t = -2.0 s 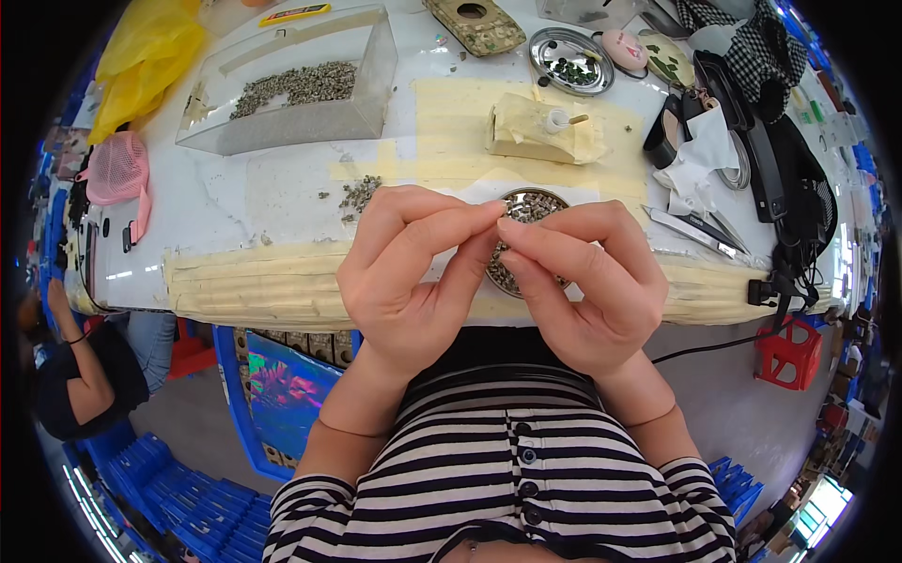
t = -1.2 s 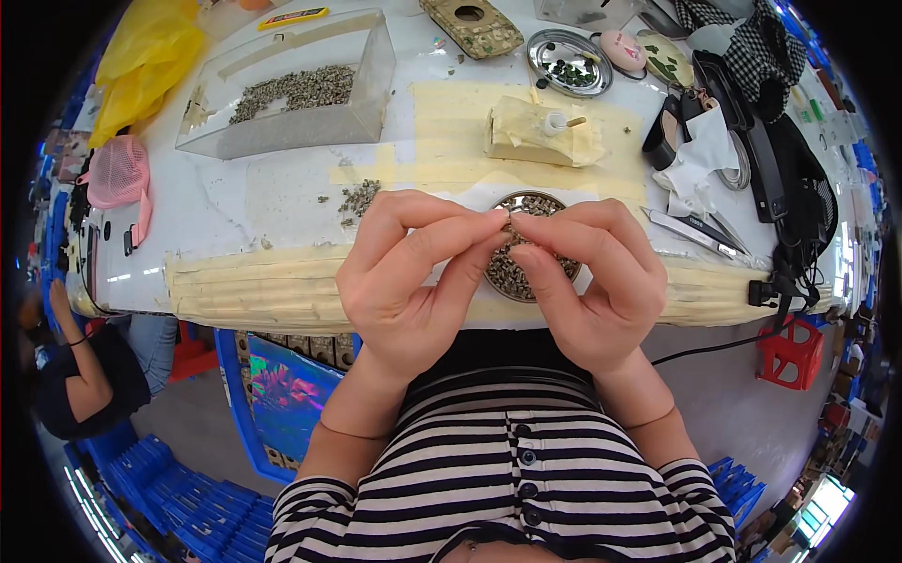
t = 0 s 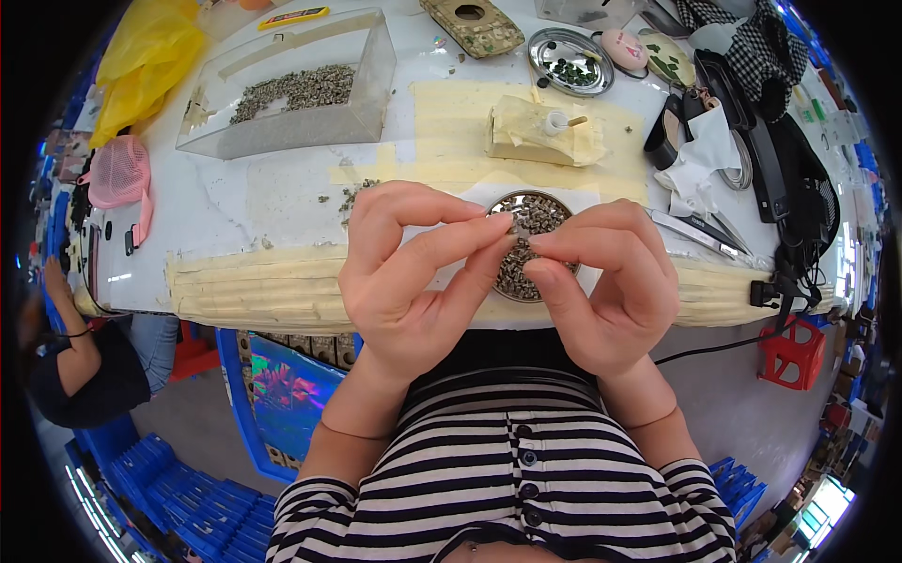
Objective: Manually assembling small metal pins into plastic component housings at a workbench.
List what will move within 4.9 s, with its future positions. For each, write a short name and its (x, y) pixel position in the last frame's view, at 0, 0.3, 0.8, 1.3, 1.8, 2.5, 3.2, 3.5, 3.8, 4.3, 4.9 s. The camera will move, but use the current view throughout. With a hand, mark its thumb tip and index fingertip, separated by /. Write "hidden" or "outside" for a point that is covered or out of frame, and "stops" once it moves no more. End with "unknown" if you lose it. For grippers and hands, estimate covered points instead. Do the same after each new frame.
right hand: (514, 260)/(538, 236) (502, 256)/(517, 226) (503, 251)/(525, 220) (505, 261)/(525, 231) (499, 260)/(525, 237) (499, 258)/(523, 235) (491, 271)/(524, 244) (489, 256)/(516, 229) (484, 257)/(517, 234) (495, 255)/(523, 235) (485, 255)/(515, 232)

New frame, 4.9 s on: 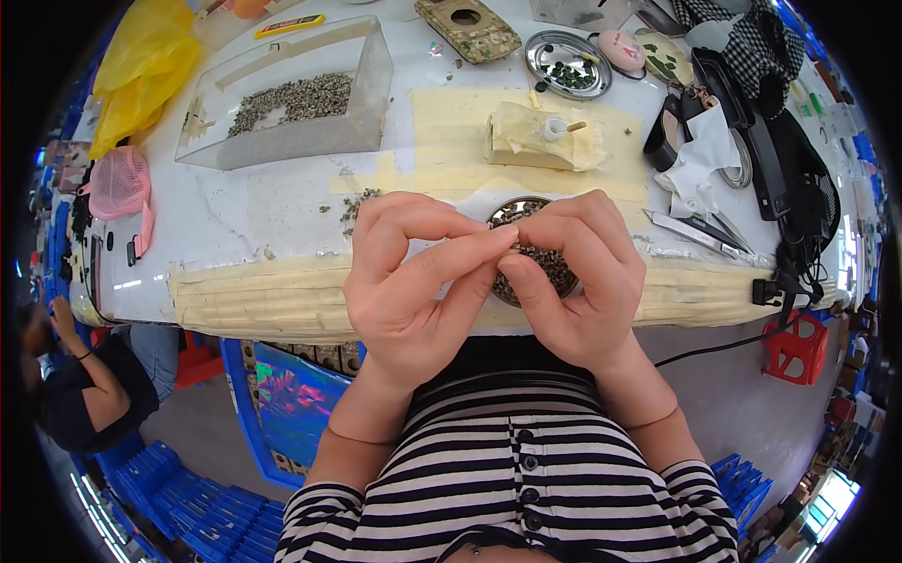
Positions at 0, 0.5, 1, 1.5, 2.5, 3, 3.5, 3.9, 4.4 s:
small gray component with metal pins: (516, 245) (511, 240) (524, 248) (530, 244) (531, 244) (529, 243) (507, 226) stops
needle applicator with tan handle: (572, 128) (572, 128) (572, 128) (572, 128) (572, 128) (572, 128) (572, 128) (575, 127) (609, 191)
left hand: (494, 256)/(506, 232) (495, 252)/(503, 228) (500, 262)/(517, 235) (501, 260)/(518, 233) (504, 261)/(523, 235) (495, 263)/(515, 241) (487, 243)/(490, 223) (481, 238)/(482, 222) (480, 237)/(485, 221)
right hand: (487, 263)/(515, 240) (499, 264)/(525, 241) (498, 261)/(533, 248) (494, 257)/(519, 238) (506, 255)/(523, 240) (505, 259)/(536, 239) (536, 227)/(554, 203) (592, 128)/(598, 119) (608, 178)/(614, 175)

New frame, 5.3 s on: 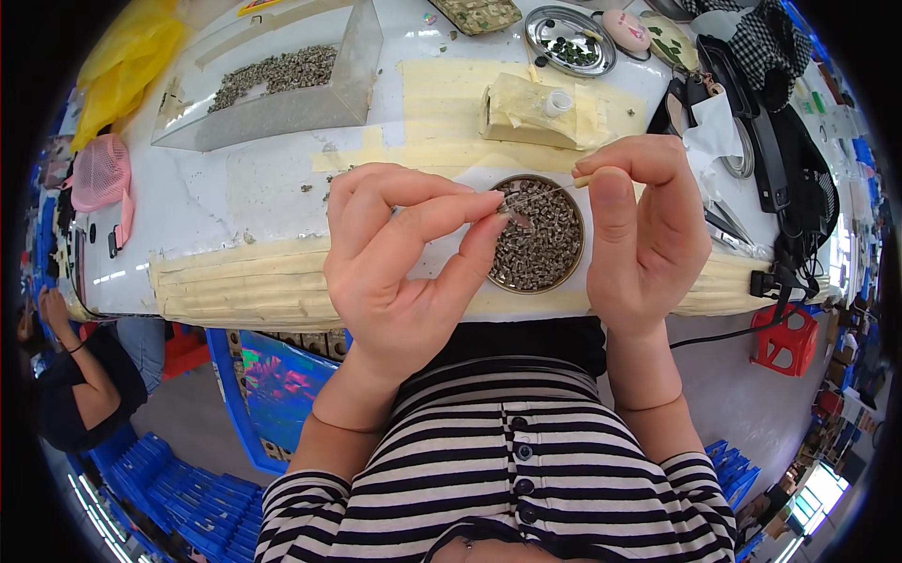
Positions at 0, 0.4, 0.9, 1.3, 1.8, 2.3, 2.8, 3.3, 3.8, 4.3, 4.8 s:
small gray component with metal pins: (510, 211) (503, 208) (504, 210) (500, 206) (536, 235) (534, 236) (520, 227) (527, 224) (511, 223) (514, 227) (520, 231)
needle applicator with tan handle: (578, 183) (616, 85) (577, 103) stops
left hand: (474, 219)/(480, 198) (472, 222)/(477, 201) (483, 232)/(488, 207) (482, 223)/(487, 197) (499, 252)/(519, 226) (497, 249)/(519, 222) (493, 238)/(509, 219) (502, 250)/(519, 224) (493, 235)/(504, 210) (491, 237)/(506, 213) (496, 247)/(515, 224)
right hand: (578, 165)/(590, 172) (638, 77)/(646, 75) (496, 221)/(512, 213) (508, 249)/(513, 209) (504, 260)/(530, 236) (505, 259)/(515, 227) (509, 253)/(531, 232) (528, 228)/(538, 228) (519, 265)/(523, 235) (503, 252)/(528, 218) (493, 260)/(518, 223)

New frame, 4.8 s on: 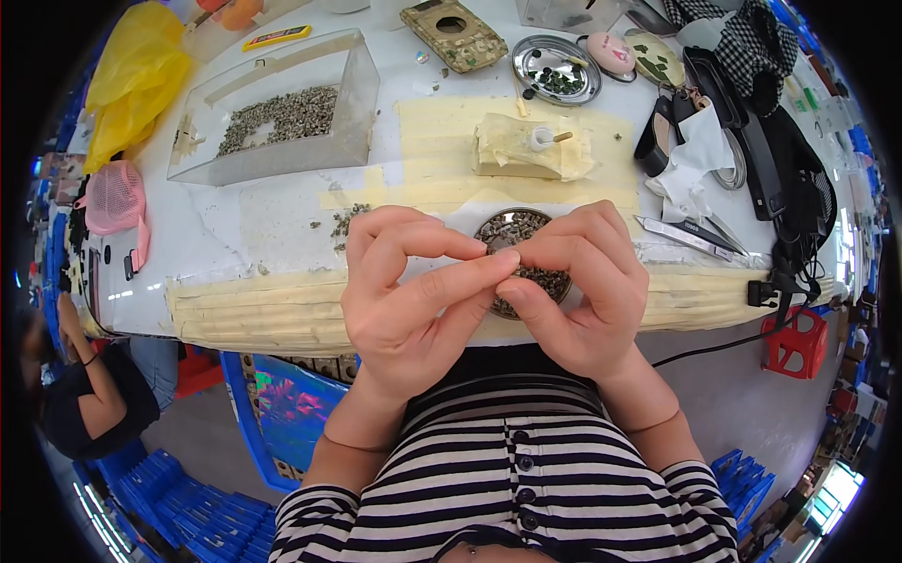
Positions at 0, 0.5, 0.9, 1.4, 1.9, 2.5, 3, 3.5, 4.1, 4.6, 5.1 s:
small gray component with metal pins: (512, 262) (510, 260) (510, 261) (511, 266) (505, 256) (504, 249) (503, 247) (503, 247) (504, 247) (494, 252) (491, 248)
needle applicator with tan handle: (560, 138) (560, 138) (560, 138) (560, 138) (560, 138) (560, 133) (577, 224) (559, 228) (602, 134) (554, 125) (554, 125)
left hand: (491, 277)/(505, 257) (491, 273)/(502, 253) (489, 267)/(497, 250) (490, 270)/(501, 253) (488, 266)/(491, 249) (482, 263)/(480, 243) (483, 260)/(481, 240) unknown
right hand: (488, 289)/(509, 254) (494, 282)/(512, 247) (499, 291)/(525, 271) (489, 287)/(520, 261) (502, 277)/(521, 248) (572, 144)/(587, 133) (572, 206)/(589, 210) (554, 210)/(577, 214) (619, 125)/(632, 130) (491, 264)/(507, 248) (494, 283)/(500, 246)

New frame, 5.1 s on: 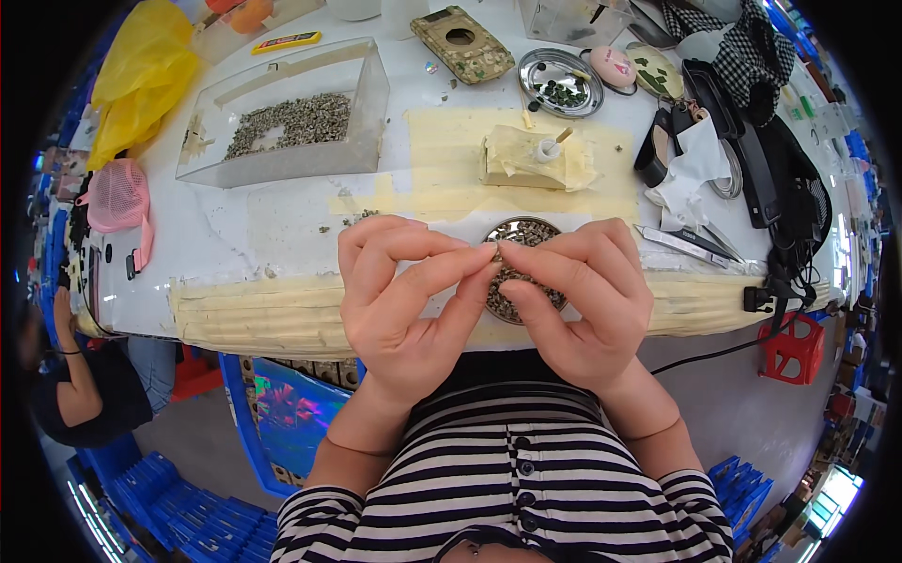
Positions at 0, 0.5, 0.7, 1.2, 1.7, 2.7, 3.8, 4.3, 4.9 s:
small gray component with metal pins: (498, 255) (502, 260) (500, 256) (507, 270) (515, 277) (510, 263) (509, 260) (517, 274) (520, 274)
left hand: (484, 268)/(488, 250) (488, 270)/(494, 249) (486, 270)/(490, 249) (492, 279)/(505, 254) (492, 291)/(503, 273) (491, 278)/(503, 258) (495, 286)/(509, 267) stops
right hand: (500, 289)/(507, 253) (499, 285)/(509, 257) (501, 289)/(506, 255) (496, 294)/(519, 266) (494, 301)/(518, 274) (502, 289)/(522, 264) (506, 288)/(530, 274) (492, 300)/(515, 268) (494, 298)/(514, 264)

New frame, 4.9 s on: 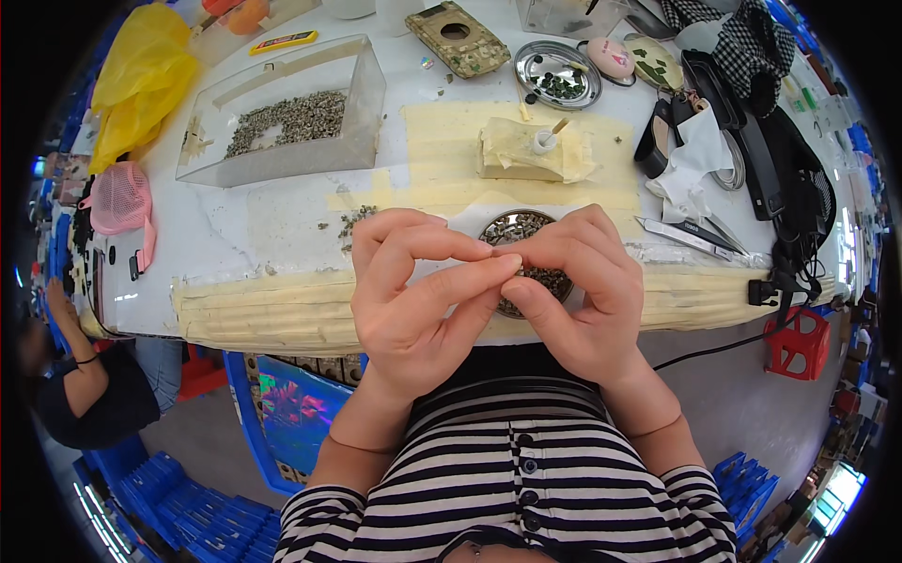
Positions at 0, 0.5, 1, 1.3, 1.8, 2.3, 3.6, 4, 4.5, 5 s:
small gray component with metal pins: (519, 267) (511, 262) (514, 261) (504, 256) (513, 262) (510, 263) (507, 257) (509, 253) (511, 252) hidden
needle applicator with tan handle: (557, 129) (557, 129) (557, 129) (557, 129) (557, 129) (557, 129) (557, 129) (599, 155) (568, 238) (570, 236)
left hand: (497, 279)/(507, 259) (491, 272)/(502, 254) (491, 277)/(505, 258) (492, 273)/(502, 253) (493, 273)/(503, 254) (492, 275)/(502, 257) (494, 269)/(493, 253) stops
right hand: (493, 292)/(512, 258) (499, 282)/(523, 257) (500, 284)/(521, 261) (501, 285)/(517, 264) (500, 289)/(524, 263) (492, 290)/(512, 259) (567, 135)/(577, 120) (592, 155)/(614, 158) (553, 224)/(577, 224) (557, 222)/(580, 222)

